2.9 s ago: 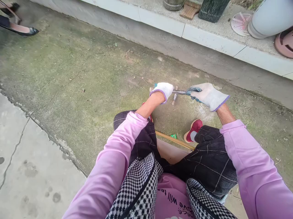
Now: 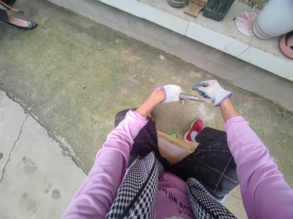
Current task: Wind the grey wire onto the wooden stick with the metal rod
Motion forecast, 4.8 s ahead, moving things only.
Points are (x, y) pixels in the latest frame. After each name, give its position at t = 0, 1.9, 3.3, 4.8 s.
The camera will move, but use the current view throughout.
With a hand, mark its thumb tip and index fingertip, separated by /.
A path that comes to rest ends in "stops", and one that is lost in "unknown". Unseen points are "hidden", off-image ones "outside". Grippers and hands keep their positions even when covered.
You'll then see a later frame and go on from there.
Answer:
wooden stick wound with wire: hidden (192, 81) (194, 96) (191, 77)
thin grey wire: (193, 93) (191, 85) (192, 93) (187, 85)
right hand: (191, 89)/(194, 90) (189, 90)/(190, 92) (190, 92)/(192, 93) (180, 93)/(184, 95)

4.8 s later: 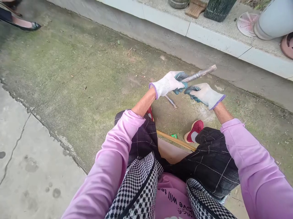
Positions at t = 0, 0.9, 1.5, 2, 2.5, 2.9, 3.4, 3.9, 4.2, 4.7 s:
wooden stick wound with wire: (191, 78) (185, 78) (182, 68) (175, 105) (192, 89) (177, 75) (178, 101) (195, 99) (186, 79) (173, 89)
thin grey wire: (188, 86) (184, 87) (185, 83) (190, 95) (193, 92) (179, 88) (187, 96) (190, 96) (185, 89) (185, 92)
left hand: (185, 88)/(189, 82) (188, 84)/(185, 78) (183, 77)/(182, 77) (172, 106)/(170, 106) (183, 98)/(180, 98) (170, 83)/(170, 84) (171, 100)/(173, 99) (183, 99)/(181, 99) (177, 87)/(178, 89) (166, 91)/(167, 90)
right hand: (181, 93)/(185, 96) (184, 96)/(182, 98) (188, 94)/(184, 95) (198, 90)/(194, 92) (186, 92)/(188, 95) (183, 100)/(181, 104) (194, 92)/(191, 95) (190, 94)/(190, 97) (186, 98)/(183, 101) (191, 95)/(189, 97)

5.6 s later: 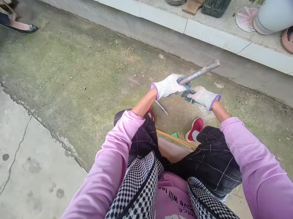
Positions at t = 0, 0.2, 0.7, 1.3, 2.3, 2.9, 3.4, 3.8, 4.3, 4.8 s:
wooden stick wound with wire: (193, 76) (187, 76) (182, 94) (185, 75) (188, 101) (192, 74) (194, 79) (195, 84) (195, 74) hidden
thin grey wire: (190, 85) (190, 83) (182, 95) (190, 87) (190, 97) (195, 92) (188, 99) (195, 93) (196, 89) (189, 95)
left hand: (184, 90)/(187, 88) (180, 87)/(182, 88) (175, 95)/(175, 95) (186, 89)/(189, 83) (184, 94)/(186, 96) (189, 98)/(194, 100) (181, 96)/(183, 98) (186, 97)/(189, 101) (190, 97)/(191, 100) (183, 92)/(184, 92)
right hand: (184, 97)/(183, 99) (193, 92)/(189, 91) (183, 98)/(181, 95) (187, 85)/(187, 86) (192, 108)/(190, 103) (194, 87)/(193, 78) unknown

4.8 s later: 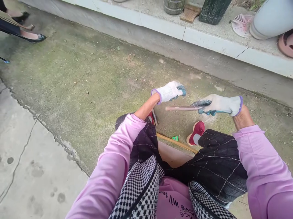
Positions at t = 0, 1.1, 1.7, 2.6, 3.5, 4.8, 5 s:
wooden stick wound with wire: hidden (193, 79) (192, 103) hidden (193, 90) (192, 87) (187, 104)
thin grey wire: (189, 99) (195, 93) (191, 98) (188, 102) (192, 95) (191, 89) (188, 97)
left hand: (182, 96)/(183, 96) (186, 100)/(184, 103) (183, 96)/(184, 98) (182, 99)/(184, 101) (186, 101)/(187, 104) (185, 92)/(187, 95) (183, 94)/(183, 95)

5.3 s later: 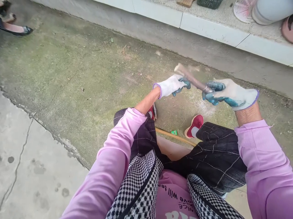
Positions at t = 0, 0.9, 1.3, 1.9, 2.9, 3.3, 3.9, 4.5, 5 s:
wooden stick wound with wire: (196, 82) (195, 85) (192, 85) (199, 62) (237, 44) (223, 49) (196, 65) (205, 60) (192, 74)
thin grey wire: (196, 88) (191, 86) (193, 89) (194, 80) (205, 76) (205, 75) (194, 79) (198, 78) (194, 84)
left hand: (185, 87)/(188, 88) (184, 88)/(186, 93) (181, 89)/(184, 92) (186, 91)/(188, 95) (201, 84)/(199, 89) (199, 79)/(200, 82) (190, 83)/(194, 85) (189, 88)/(190, 93) (187, 89)/(189, 95)
right hand: (202, 101)/(202, 93) (200, 92)/(196, 88) (199, 100)/(200, 94) (193, 81)/(197, 72) (216, 67)/(225, 60) (208, 70)/(215, 62) (190, 84)/(197, 75) (196, 73)/(201, 72) (196, 84)/(194, 81)

